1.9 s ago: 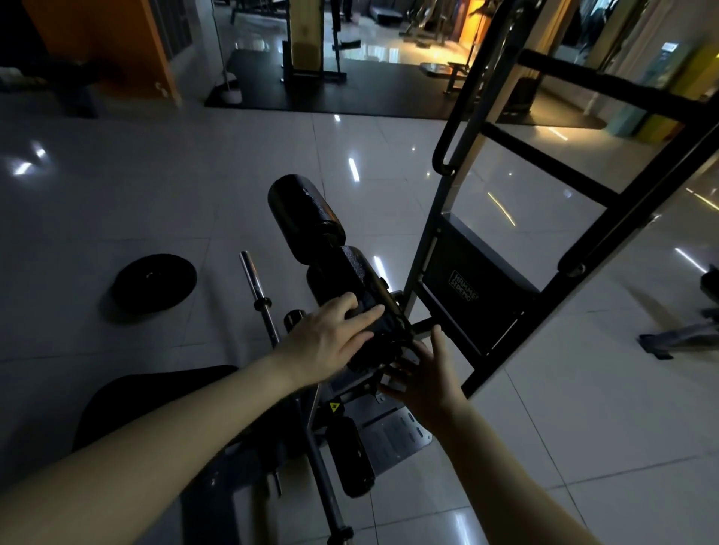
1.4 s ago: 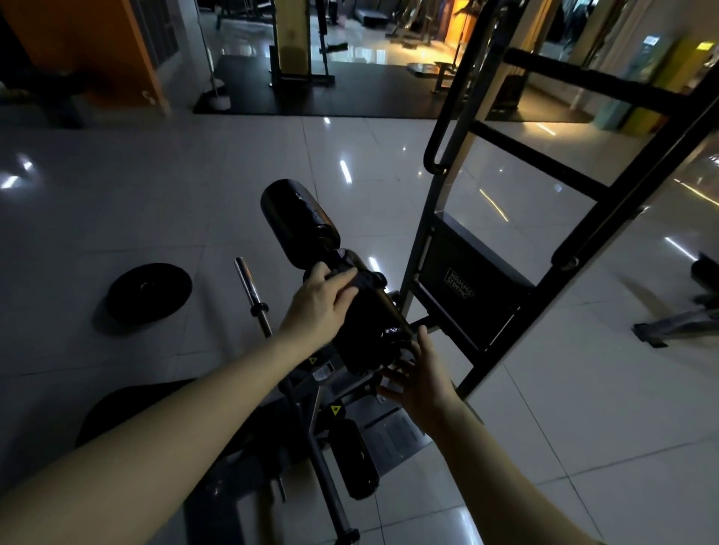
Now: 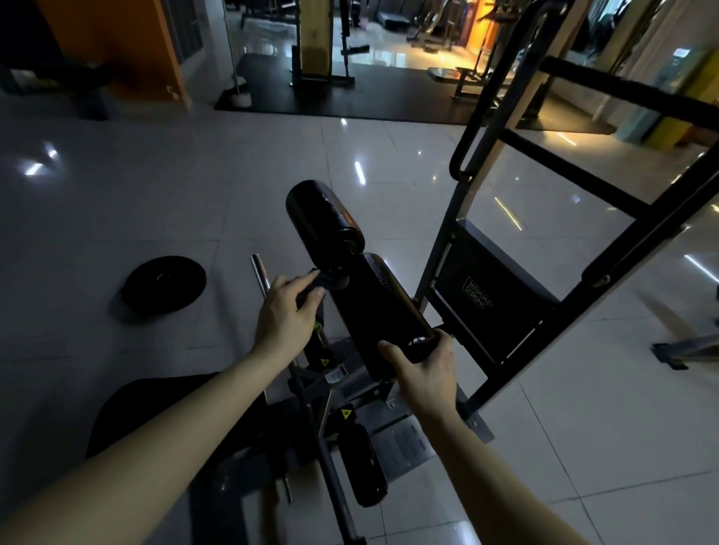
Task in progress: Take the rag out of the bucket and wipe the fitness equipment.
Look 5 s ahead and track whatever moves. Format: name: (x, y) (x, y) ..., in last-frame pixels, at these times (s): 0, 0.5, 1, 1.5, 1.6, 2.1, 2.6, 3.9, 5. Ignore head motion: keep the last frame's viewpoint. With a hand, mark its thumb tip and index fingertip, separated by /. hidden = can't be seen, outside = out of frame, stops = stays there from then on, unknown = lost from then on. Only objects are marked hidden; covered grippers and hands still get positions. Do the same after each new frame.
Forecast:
dark blue rag with green underside: (322, 281) (361, 251) (380, 285) (389, 322) (395, 352) (328, 274) (390, 326) (373, 267) (395, 320)
left hand: (317, 285)/(313, 266) (355, 253)/(352, 242) (373, 291)/(375, 269) (382, 332)/(378, 305) (388, 366)/(387, 331) (328, 282)/(320, 262) (394, 346)/(401, 314) (395, 274)/(393, 275) (403, 345)/(408, 316)
right hand: (381, 340)/(423, 329) (421, 331)/(404, 350) (444, 341)/(409, 354) (439, 343)/(408, 354) (437, 343)/(406, 356) (412, 328)/(396, 342) (439, 339)/(400, 357) (430, 347)/(421, 353) (430, 330)/(388, 346)

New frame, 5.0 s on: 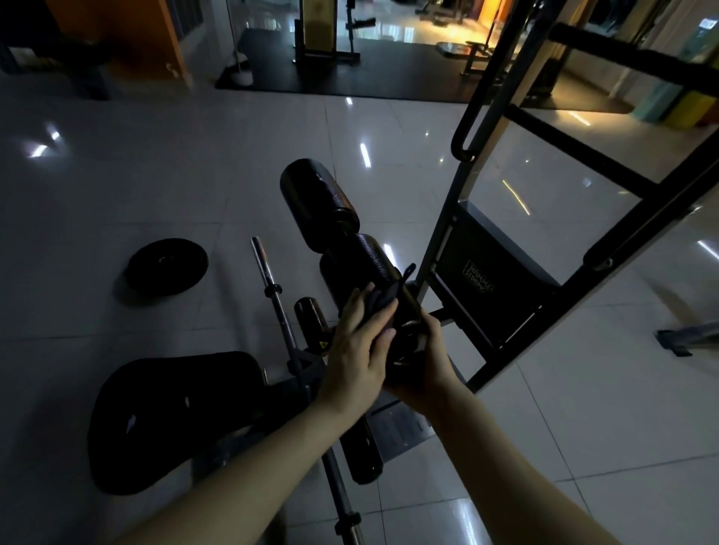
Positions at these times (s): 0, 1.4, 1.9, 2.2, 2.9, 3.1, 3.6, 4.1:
dark blue rag with green underside: (384, 301) (332, 292) (360, 368) (395, 432) (483, 474) (456, 472) (440, 450) (416, 429)
left hand: (392, 327)/(398, 297) (346, 280)/(336, 286) (358, 338)/(355, 342) (400, 396)/(393, 403) (449, 470)/(443, 461) (420, 469)/(421, 458) (418, 448)/(415, 437) (409, 459)/(395, 440)
right hand: (421, 312)/(377, 328) (422, 309)/(388, 352) (425, 323)/(405, 367) (448, 413)/(435, 428) (516, 462)/(506, 459) (480, 459)/(487, 464) (447, 431)/(452, 434) (416, 448)/(413, 427)

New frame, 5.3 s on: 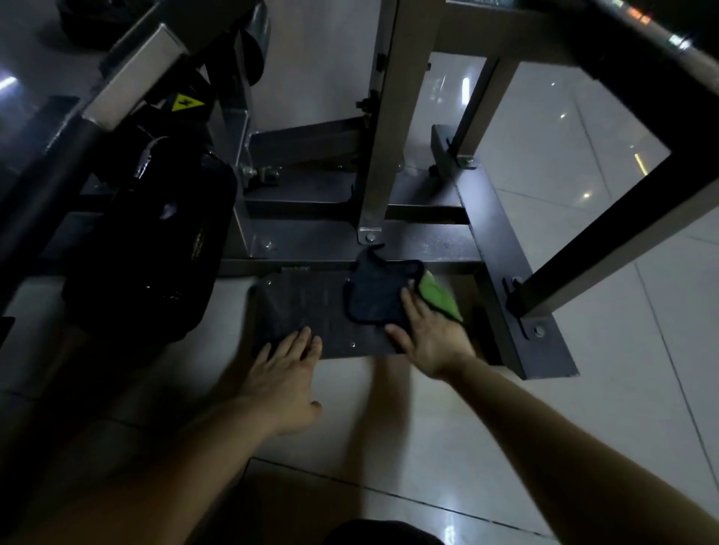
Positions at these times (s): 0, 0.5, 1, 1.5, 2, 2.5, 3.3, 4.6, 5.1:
dark blue rag with green underside: (395, 291) (395, 308) (338, 318) (332, 324) (277, 325) (315, 316) (309, 320) (322, 317) (342, 320)
left hand: (326, 395)/(320, 326) (320, 398)/(320, 328) (305, 387)/(304, 335) (383, 324)/(371, 291) (320, 313)/(288, 283) (369, 321)/(363, 285) (358, 332)/(352, 293) (382, 303)/(358, 272) (325, 334)/(311, 298)
right hand: (390, 322)/(407, 287) (344, 335)/(361, 304) (312, 332)/(318, 302) (407, 294)/(405, 296) (400, 298)/(412, 282) (406, 297)/(413, 281) (404, 301)/(413, 281) (405, 304)/(411, 286) (394, 299)/(407, 286)

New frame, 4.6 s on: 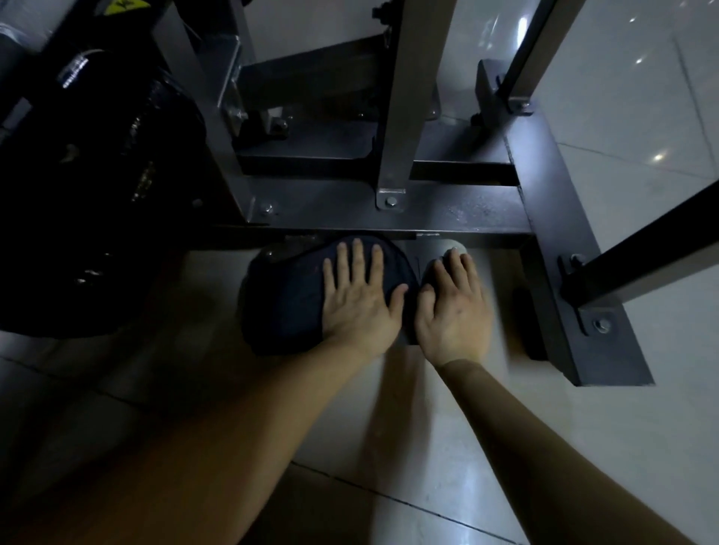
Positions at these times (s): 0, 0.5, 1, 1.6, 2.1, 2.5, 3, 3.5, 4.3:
dark blue rag with green underside: (328, 296) (351, 301) (377, 299) (379, 310) (222, 315) outside (164, 26) (127, 137) (89, 132)
left hand: (400, 282)/(373, 244) (328, 318)/(314, 274) (307, 342)/(288, 289) (335, 370)/(312, 312) (219, 256)/(212, 245) outside outside (14, 254)/outside (7, 295)/outside
right hand: (428, 285)/(438, 262) (414, 278)/(433, 262) (368, 298)/(384, 256) (400, 320)/(386, 318) (222, 173)/(224, 163) outside (160, 64)/outside (113, 132)/(112, 112) (67, 138)/(73, 112)

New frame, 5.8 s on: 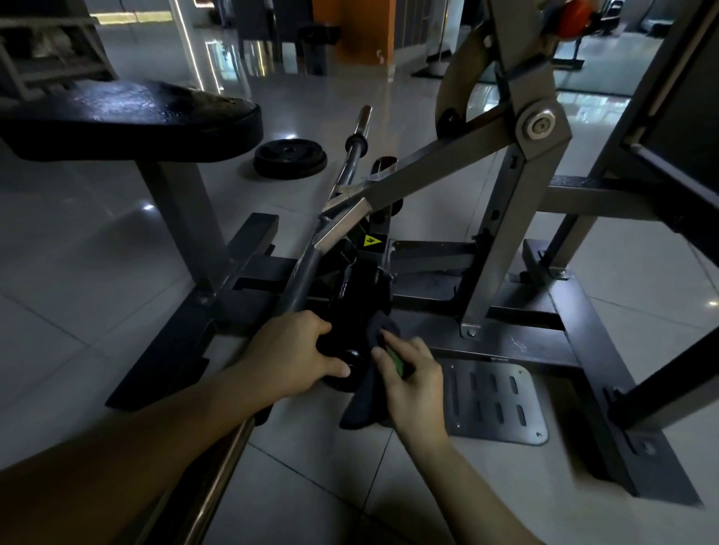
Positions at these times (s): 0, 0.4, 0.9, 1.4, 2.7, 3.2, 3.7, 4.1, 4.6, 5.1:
dark blue rag with green underside: (375, 371) (388, 348) (383, 360) (380, 361) (392, 315) (379, 314) (382, 296) (389, 317) (394, 319) (404, 314)
left hand: (354, 365)/(335, 324) (353, 362)/(338, 326) (355, 360)/(342, 321) (354, 358)/(333, 332) (371, 352)/(340, 327) (373, 354)/(334, 322) (383, 347)/(325, 339) (379, 354)/(330, 330) (369, 328)/(306, 340) (378, 345)/(331, 332)
right hand: (376, 352)/(379, 331) (371, 319)/(381, 321) (349, 342)/(362, 337) (336, 339)/(366, 335) (389, 306)/(395, 296) (376, 322)/(377, 298) (376, 295)/(380, 273) (385, 305)/(395, 288) (392, 302)/(397, 284) (401, 296)/(406, 277)

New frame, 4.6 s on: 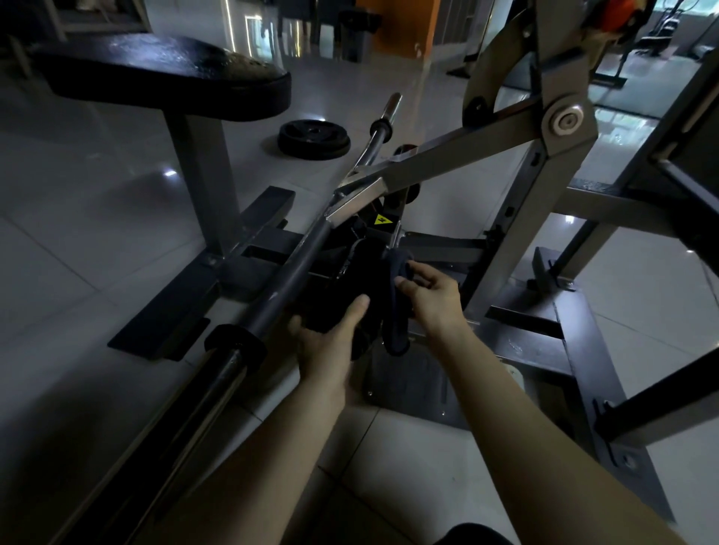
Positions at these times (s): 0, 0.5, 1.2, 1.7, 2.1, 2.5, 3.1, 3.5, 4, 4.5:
dark blue rag with green underside: (394, 298) (404, 294) (370, 290) (347, 290) (330, 280) (355, 233) (355, 264) (350, 253) (291, 258) (305, 261)
left hand: (368, 299)/(306, 306) (374, 318)/(331, 300) (366, 315)/(319, 300) (363, 319)/(319, 300) (363, 322)/(318, 302) (361, 324)/(309, 307) (354, 269)/(329, 237) (372, 274)/(376, 221) (321, 227)/(307, 211) (330, 237)/(315, 222)
right hand: (394, 280)/(402, 264) (404, 276)/(411, 259) (379, 291)/(368, 272) (364, 292)/(345, 278) (350, 281)/(328, 268) (356, 243)/(348, 230) (363, 259)/(363, 247) (382, 237)/(367, 232) (313, 304)/(379, 289) (325, 293)/(384, 291)

